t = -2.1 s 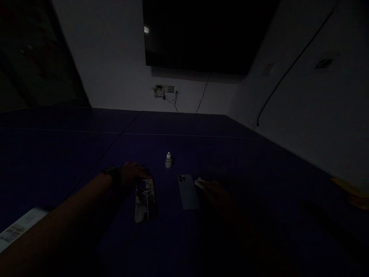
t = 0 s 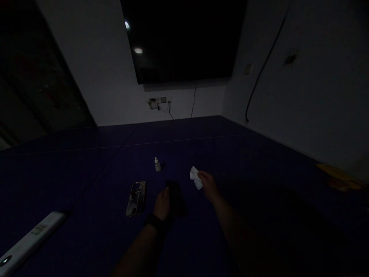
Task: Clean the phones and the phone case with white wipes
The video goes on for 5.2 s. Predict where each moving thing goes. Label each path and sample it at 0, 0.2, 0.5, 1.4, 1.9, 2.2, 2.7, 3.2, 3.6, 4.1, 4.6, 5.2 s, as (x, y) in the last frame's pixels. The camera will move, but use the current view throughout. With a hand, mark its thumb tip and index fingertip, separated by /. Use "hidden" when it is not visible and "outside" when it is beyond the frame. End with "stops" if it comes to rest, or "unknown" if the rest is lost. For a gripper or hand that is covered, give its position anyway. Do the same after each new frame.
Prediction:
white wipe: (196, 178) (196, 178) (194, 179) (183, 184) (187, 185) (184, 188) (186, 183) (183, 188) (187, 192) (182, 188) stops
left hand: (175, 190)/(176, 191) (171, 189)/(174, 196) (173, 194)/(174, 190) (176, 223)/(170, 191) (178, 229)/(171, 189) (178, 228)/(171, 189) stops
right hand: (197, 173)/(194, 172) (197, 173)/(194, 172) (194, 175)/(190, 175) (185, 191)/(176, 187) (190, 192)/(181, 186) (190, 196)/(179, 191) (192, 193)/(180, 187) (189, 194)/(181, 190) (187, 189)/(187, 183) (184, 194)/(180, 194) (184, 201)/(178, 192) (186, 201)/(179, 195)

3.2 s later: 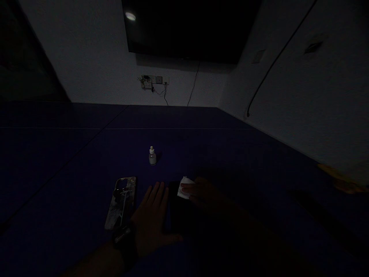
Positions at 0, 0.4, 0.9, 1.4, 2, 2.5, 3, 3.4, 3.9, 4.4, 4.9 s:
white wipe: (186, 188) (189, 192) (185, 188) (185, 190) (186, 189) (184, 189) (187, 185) (186, 185) (186, 190) (180, 192) (177, 188)
right hand: (193, 196)/(182, 190) (189, 189)/(189, 180) (188, 196)/(182, 195) (189, 206)/(180, 194) (191, 206)/(181, 197) (188, 207)/(179, 194) (191, 202)/(181, 193) (191, 201)/(180, 194) (188, 205)/(179, 197) (185, 210)/(174, 198) (182, 206)/(172, 192)

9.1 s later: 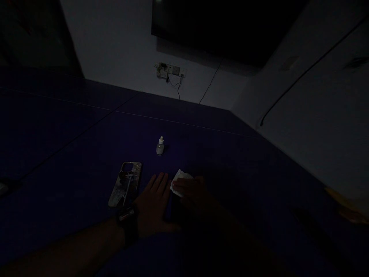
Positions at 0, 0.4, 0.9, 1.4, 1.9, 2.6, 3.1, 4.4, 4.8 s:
right hand: (182, 197)/(173, 188) (183, 196)/(175, 187) (182, 198)/(174, 187) (184, 195)/(175, 184) (187, 192)/(177, 183) (186, 191)/(178, 186) (183, 196)/(175, 183) stops

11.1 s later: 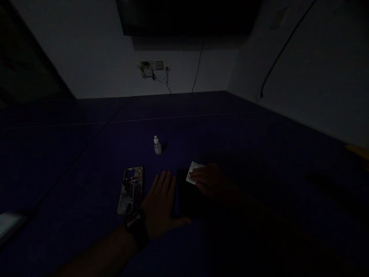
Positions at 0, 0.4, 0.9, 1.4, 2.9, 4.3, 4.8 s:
white wipe: (194, 173) (194, 172) (194, 174) (191, 176) (190, 172) (192, 185) (188, 183)
right hand: (196, 185)/(186, 180) (196, 183)/(186, 179) (195, 185)/(186, 181) (194, 189)/(183, 185) (192, 188)/(182, 177) (196, 206)/(185, 192) (192, 206)/(182, 191)

